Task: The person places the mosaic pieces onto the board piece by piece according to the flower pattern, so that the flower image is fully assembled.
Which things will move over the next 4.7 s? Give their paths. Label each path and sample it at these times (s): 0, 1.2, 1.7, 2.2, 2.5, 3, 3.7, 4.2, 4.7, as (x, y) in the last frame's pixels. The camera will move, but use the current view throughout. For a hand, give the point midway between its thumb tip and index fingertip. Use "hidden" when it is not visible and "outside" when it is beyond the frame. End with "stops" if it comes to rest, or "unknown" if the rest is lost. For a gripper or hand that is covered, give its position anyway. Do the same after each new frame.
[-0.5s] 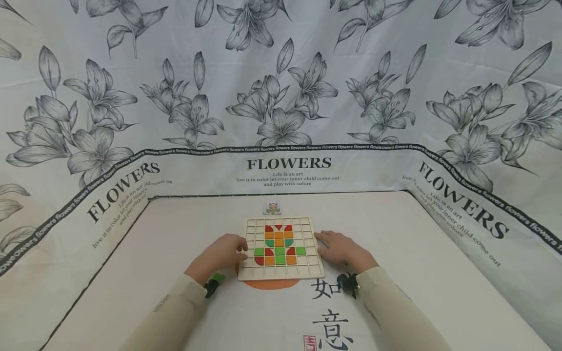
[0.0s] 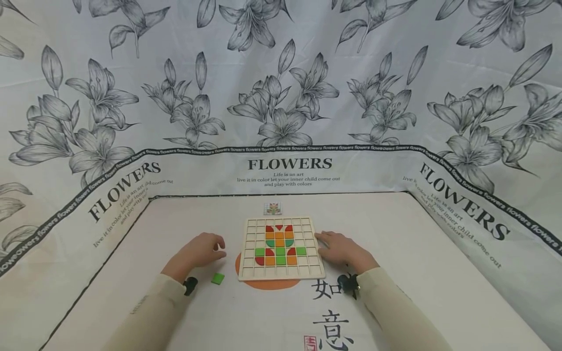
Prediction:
red quarter-circle mosaic piece: hidden (202, 258) (202, 256) (215, 250) (228, 248) (253, 245) (275, 247) (292, 251) (302, 257)
left hand: (234, 252) (213, 258) (212, 258) (225, 250) (238, 246) (263, 245) (286, 246) (303, 250) (314, 253)

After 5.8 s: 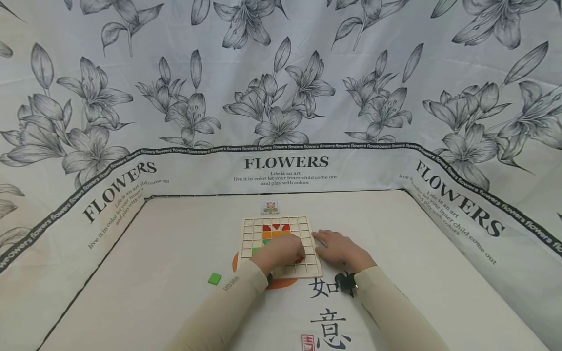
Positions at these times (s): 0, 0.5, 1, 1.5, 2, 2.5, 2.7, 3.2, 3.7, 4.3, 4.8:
green square mosaic piece: (214, 279) (214, 279) (214, 279) (214, 279) (214, 279) (214, 279) (214, 279) (216, 277) (219, 274) (243, 266) (263, 263)
left hand: (309, 259) (308, 258) (303, 259) (276, 256) (249, 260) (233, 268) (227, 272) (226, 278) (229, 274) (255, 268) (276, 265)

